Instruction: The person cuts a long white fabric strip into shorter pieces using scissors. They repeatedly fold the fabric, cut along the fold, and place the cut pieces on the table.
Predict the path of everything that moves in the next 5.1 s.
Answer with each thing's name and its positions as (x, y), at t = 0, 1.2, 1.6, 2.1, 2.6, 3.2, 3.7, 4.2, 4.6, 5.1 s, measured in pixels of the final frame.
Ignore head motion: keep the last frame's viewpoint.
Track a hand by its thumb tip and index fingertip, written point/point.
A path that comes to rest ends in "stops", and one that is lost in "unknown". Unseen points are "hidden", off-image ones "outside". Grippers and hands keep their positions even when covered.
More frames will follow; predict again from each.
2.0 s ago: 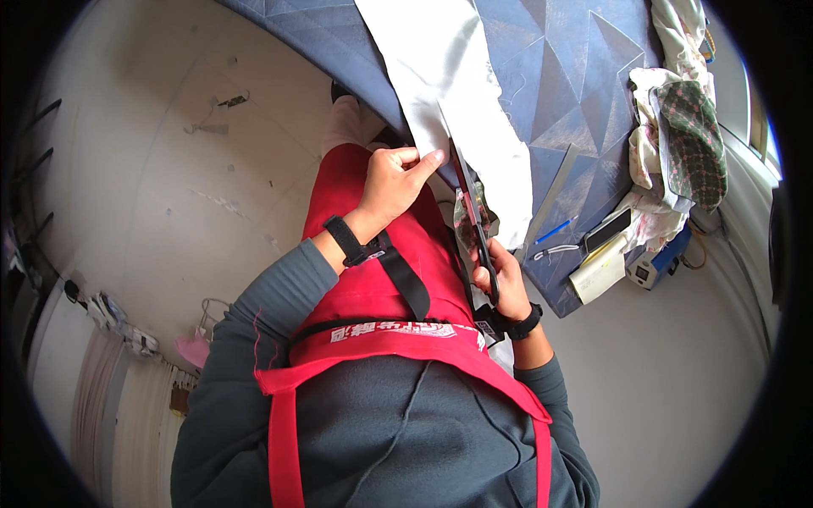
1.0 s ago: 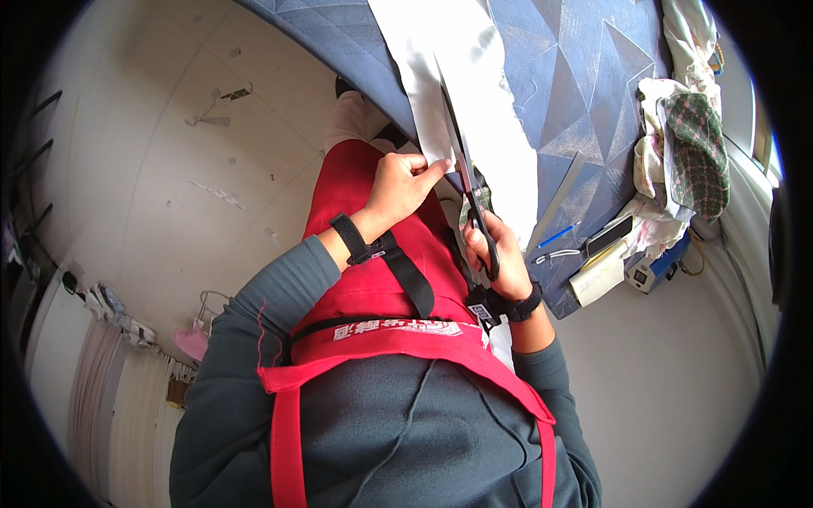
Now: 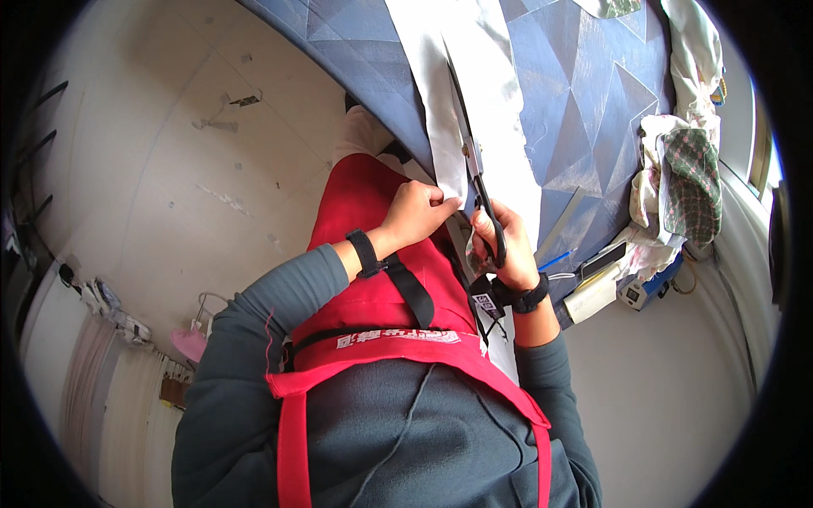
large black-handled scissors: (471, 155) (455, 81) (448, 65) (440, 33) (431, 6) outside outside outside outside (570, 50)
wide white fabric strip: (493, 95) (473, 30) (470, 15) outside outside outside outside outside outside outside
narrow white fabric strip: (442, 127) (406, 5) (399, 4) outside outside outside outside outside outside outside
left hand: (457, 199)/(433, 214) (422, 103)/(421, 84) (416, 88)/(416, 83) (414, 96)/(416, 89) (413, 103)/(412, 97) (416, 106)/(410, 105) stops
right hand: (470, 211)/(469, 219) (455, 137)/(458, 153) (447, 124)/(455, 149) (440, 96)/(452, 120) (432, 63)/(444, 93) (417, 13)/(427, 47) outside/(419, 12) outside outside (551, 116)/(559, 139)

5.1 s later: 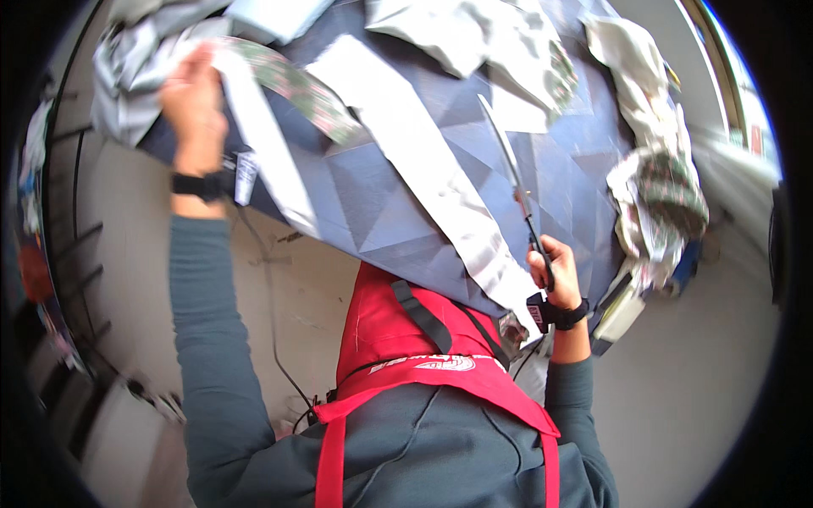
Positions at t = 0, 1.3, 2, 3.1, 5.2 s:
large black-handled scissors: (523, 203) (597, 221) stops
wide white fabric strip: (432, 171) (443, 228) (444, 211) (448, 221) (472, 208)
narrow white fabric strip: (267, 146) (282, 178) stops
left hand: (204, 52)/(205, 46) (445, 150)/(430, 144) (441, 285)/(443, 281) (448, 287)/(449, 281) (483, 312)/(493, 290)
right hand: (522, 253)/(533, 261) (552, 284)/(558, 276) (468, 284)/(465, 282) (459, 287)/(457, 289) (573, 239)/(592, 234)

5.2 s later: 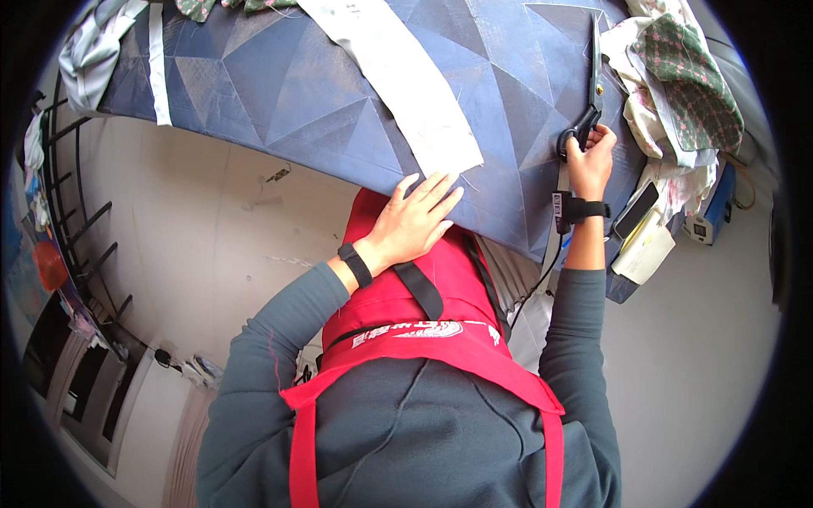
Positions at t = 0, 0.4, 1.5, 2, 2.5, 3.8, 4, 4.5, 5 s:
large black-handled scissors: (594, 99) (590, 144) (487, 226) (478, 208) (467, 193) (441, 152) (431, 133) (419, 111) (406, 94)
wide white fabric strip: (413, 86) (415, 88) (427, 111) (425, 109) (422, 105) (408, 85) (402, 77) (391, 62) (384, 52)
left hand: (447, 222)/(457, 191) (433, 209)/(444, 179) (438, 210)/(453, 183) (438, 212)/(453, 186) (438, 216)/(453, 191) (437, 224)/(455, 199) (439, 226)/(454, 202) stops
right hand: (571, 132)/(596, 128) (568, 184)/(574, 194) (495, 276)/(504, 276) (486, 260)/(499, 261) (475, 247)/(489, 251) (451, 203)/(463, 208) (445, 187)/(458, 195) (430, 168)/(445, 176) (418, 149)/(435, 163)

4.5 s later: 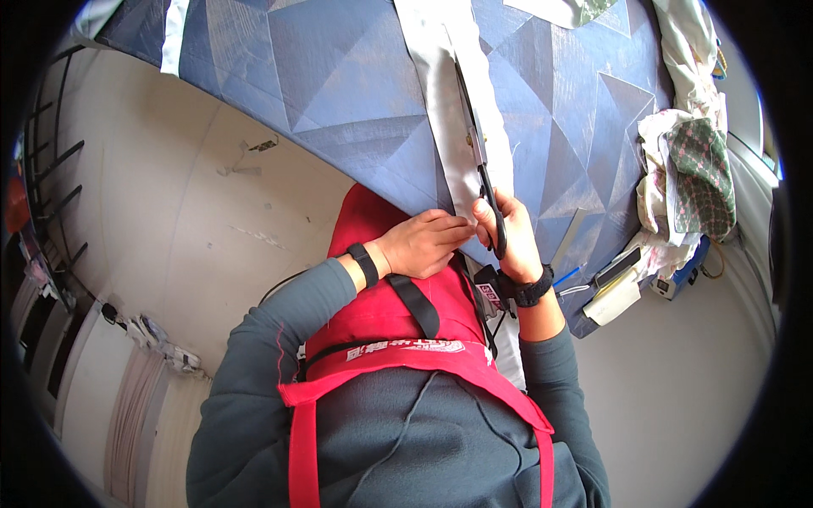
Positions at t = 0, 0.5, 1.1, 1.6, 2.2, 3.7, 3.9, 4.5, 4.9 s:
large black-handled scissors: (479, 147) (473, 126) (463, 102) (538, 141) (570, 249) (569, 184) stops
wide white fabric strip: (448, 76) (444, 63) (438, 59) (438, 79) (450, 97) (454, 99) stops
left hand: (448, 255)/(471, 235) (447, 257)/(471, 236) (446, 260)/(471, 238) (449, 207)/(456, 189) (491, 267)/(490, 258) (467, 208)/(477, 201) stops
right hand: (468, 203)/(473, 210) (463, 182)/(472, 197) (454, 158)/(461, 176) (493, 198)/(523, 202) (544, 277)/(556, 280) (481, 199)/(476, 207) (493, 203)/(487, 209) (496, 203)/(494, 210) (483, 199)/(479, 207)

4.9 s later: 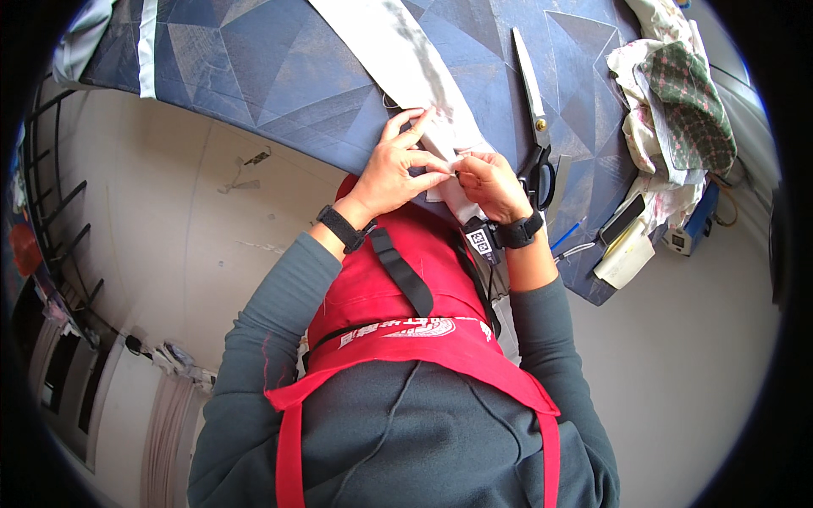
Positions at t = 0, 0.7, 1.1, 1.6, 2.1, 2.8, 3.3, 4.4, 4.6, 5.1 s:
large black-handled scissors: (540, 128) (540, 128) (540, 128) (540, 128) (540, 131) (545, 175) (539, 238) (510, 198) (509, 195) (497, 175)
wide white fabric strip: (409, 70) (409, 64) (378, 38) (386, 42) (380, 36) (427, 65) (447, 86) (446, 95) (445, 93) (437, 84)
left hand: (439, 177)/(445, 169) (442, 181)/(444, 171) outside outside (457, 153)/(450, 117) (472, 216)/(457, 212) (481, 187)/(480, 185) (482, 195)/(487, 189) stops
right hand: (456, 161)/(452, 169) (475, 168)/(470, 174) (469, 170)/(462, 179) (503, 205)/(497, 205) (522, 190)/(544, 168) (543, 224)/(553, 211) (559, 299)/(555, 290) (520, 246)/(526, 245) (518, 243)/(528, 244) (512, 225)/(524, 227)

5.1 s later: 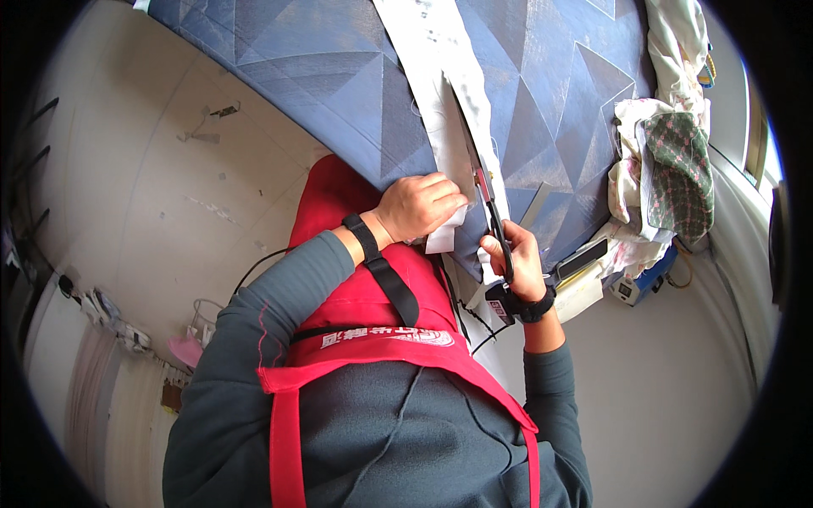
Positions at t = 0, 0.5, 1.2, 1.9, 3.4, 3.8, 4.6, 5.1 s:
large black-handled scissors: (483, 184) (475, 160) (460, 125) (443, 70) (428, 38) (418, 14) outside (451, 5)
wide white fabric strip: (441, 76) (434, 69) (428, 55) (418, 35) outside outside outside outside
left hand: (455, 205)/(458, 201) (451, 209)/(460, 202) (452, 215)/(450, 214) (452, 219)/(455, 216) (425, 138)/(430, 123) (426, 139)/(430, 124) (419, 150)/(426, 129) (414, 111)/(412, 96)
right hand: (479, 239)/(489, 244) (474, 220)/(485, 229) (463, 192)/(473, 207) (448, 143)/(458, 160) (432, 113)/(452, 136) (425, 85)/(437, 110) (410, 46)/(423, 72) (442, 90)/(465, 97)

